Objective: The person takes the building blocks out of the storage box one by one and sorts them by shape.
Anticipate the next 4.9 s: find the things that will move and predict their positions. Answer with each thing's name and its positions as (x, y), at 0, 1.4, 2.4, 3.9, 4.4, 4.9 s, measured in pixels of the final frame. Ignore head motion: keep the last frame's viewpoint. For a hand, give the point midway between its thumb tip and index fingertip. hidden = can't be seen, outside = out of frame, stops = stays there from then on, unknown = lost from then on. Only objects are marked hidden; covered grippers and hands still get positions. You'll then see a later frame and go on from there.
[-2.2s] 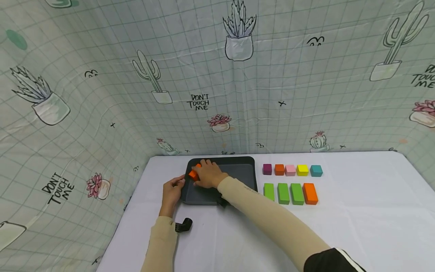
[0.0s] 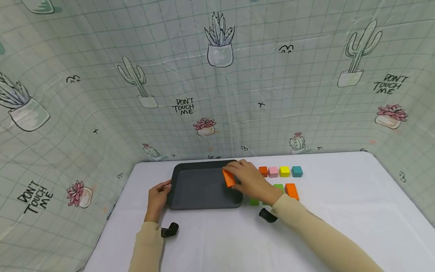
orange rectangular block: (229, 178) (292, 187) (305, 192) stops
right hand: (228, 178) (293, 186) (304, 190) (303, 191) unknown

